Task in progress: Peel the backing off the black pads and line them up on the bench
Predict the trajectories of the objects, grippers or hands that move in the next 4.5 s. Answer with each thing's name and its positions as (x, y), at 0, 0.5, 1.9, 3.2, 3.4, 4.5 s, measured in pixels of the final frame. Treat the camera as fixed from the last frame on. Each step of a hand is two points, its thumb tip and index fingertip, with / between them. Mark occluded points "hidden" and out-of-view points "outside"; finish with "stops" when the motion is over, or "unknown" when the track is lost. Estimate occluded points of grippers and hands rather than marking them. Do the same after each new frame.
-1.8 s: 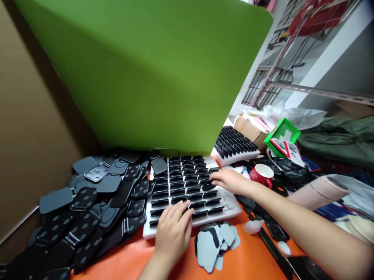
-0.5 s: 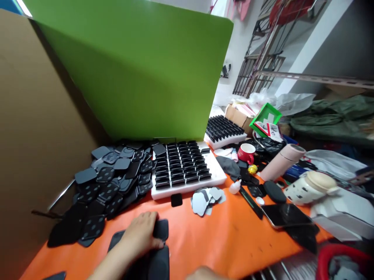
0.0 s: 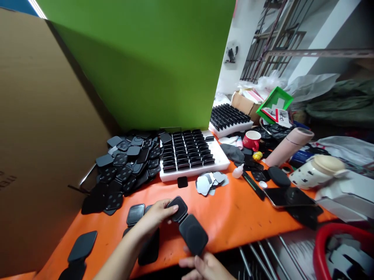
black hinged folding pad: (187, 224) (204, 214) (203, 129) hidden hidden hidden
black hinged folding pad: (133, 223) (133, 223) hidden (167, 226) (175, 224) (202, 182)
left hand: (180, 207)/(180, 212) (196, 219)/(197, 204) (194, 164)/(196, 152) (160, 207)/(163, 202) (169, 211)/(170, 204) (199, 185)/(200, 186)
right hand: (196, 254)/(186, 259) (206, 212)/(198, 213) (199, 127)/(199, 127) (170, 234)/(166, 228) (179, 229)/(174, 231) (208, 183)/(205, 181)

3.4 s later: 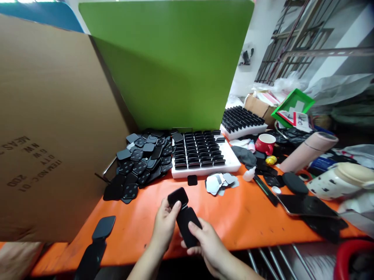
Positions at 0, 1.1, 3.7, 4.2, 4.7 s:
black hinged folding pad: (185, 217) (212, 181) hidden hidden hidden
black hinged folding pad: (161, 225) (161, 225) hidden (198, 211) (205, 195)
left hand: (181, 203)/(182, 197) (211, 182)/(211, 183) unknown
right hand: (190, 220)/(185, 223) (219, 181)/(216, 179) unknown

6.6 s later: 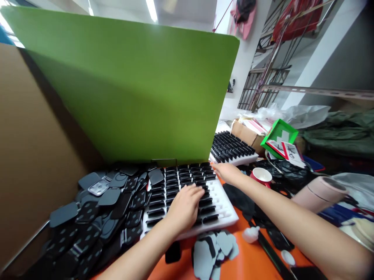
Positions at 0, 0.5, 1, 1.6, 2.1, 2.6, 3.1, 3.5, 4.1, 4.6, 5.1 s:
small black square pad: (173, 253) (173, 253) (173, 253) (174, 252) (199, 268) (197, 279) stops
left hand: (195, 202)/(205, 193) outside outside (169, 270)/(170, 258) outside outside/(73, 268) outside/(65, 274) outside outside outside outside
right hand: (213, 173)/(211, 169) outside unknown

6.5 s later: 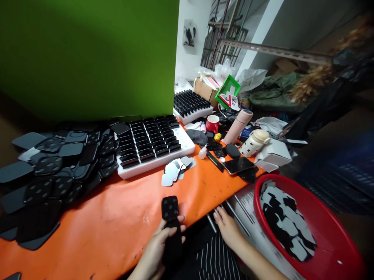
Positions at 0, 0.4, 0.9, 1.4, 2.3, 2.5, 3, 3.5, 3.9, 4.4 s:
black hinged folding pad: (172, 226) (172, 226) (167, 221) (166, 218) (163, 228) stops
short metal rod: (217, 213) (219, 218) (172, 214) (173, 218) (171, 224) (172, 224) (172, 217) (173, 214) (173, 211) (170, 214)
left hand: (176, 228)/(177, 216) (177, 230)/(179, 212) (172, 239)/(169, 212) (169, 238)/(168, 213) (166, 249)/(169, 211) (163, 251)/(168, 209) (167, 254)/(172, 218) (170, 252)/(173, 217) (170, 249)/(171, 214) (170, 246)/(170, 214)
right hand: (217, 213)/(213, 208) (219, 219)/(213, 218) (178, 211)/(174, 218) (167, 225)/(172, 225) (176, 228)/(176, 229) (178, 227)/(175, 230) (169, 226)/(172, 225) (166, 219)/(170, 226) (168, 214)/(173, 222) (172, 213)/(174, 225)

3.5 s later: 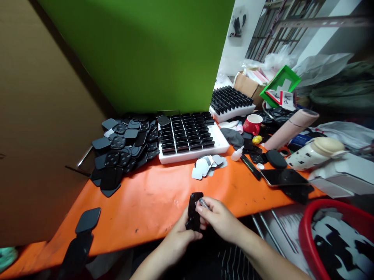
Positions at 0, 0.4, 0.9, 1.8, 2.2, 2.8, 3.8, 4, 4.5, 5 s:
black hinged folding pad: (194, 213) (194, 215) (193, 215) (194, 221) (195, 217) (194, 220) (188, 215) (189, 216) (193, 210) (194, 205)
short metal rod: (205, 205) (205, 202) (202, 203) (206, 211) (204, 214) (214, 207) (225, 238) (223, 237) (196, 213) (199, 215)
left hand: (198, 237)/(202, 208) (198, 235)/(200, 204) (198, 231)/(199, 204) (198, 230)/(199, 209) (202, 232)/(200, 206) (198, 227)/(201, 210) (193, 224)/(195, 210) (196, 226)/(196, 211) (197, 224)/(195, 198) (197, 219)/(192, 196)
right hand: (198, 206)/(200, 215) (199, 203)/(203, 212) (203, 203)/(203, 215) (207, 212)/(198, 204) (206, 217)/(196, 202) (203, 211)/(209, 215) (213, 214)/(215, 224) (212, 217)/(213, 223) (199, 215)/(196, 218) (193, 216)/(199, 221)

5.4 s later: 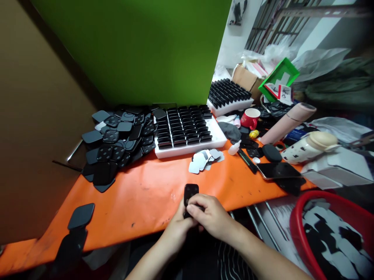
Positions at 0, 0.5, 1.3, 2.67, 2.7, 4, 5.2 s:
black hinged folding pad: (190, 201) (184, 202) (184, 208) (179, 203) (179, 203) (194, 195) (194, 203)
short metal rod: (200, 209) (206, 211) (199, 203) (211, 215) (211, 215) hidden hidden
left hand: (198, 216)/(198, 200) (193, 210)/(191, 196) (187, 206)/(188, 195) (187, 240)/(184, 249) (185, 238)/(184, 246) (188, 213)/(194, 192) (188, 224)/(196, 202)
right hand: (191, 207)/(190, 212) (200, 193)/(199, 205) (200, 202)/(191, 204) (207, 199)/(200, 200) (207, 199)/(200, 199) (197, 198)/(194, 204) (197, 203)/(198, 213)

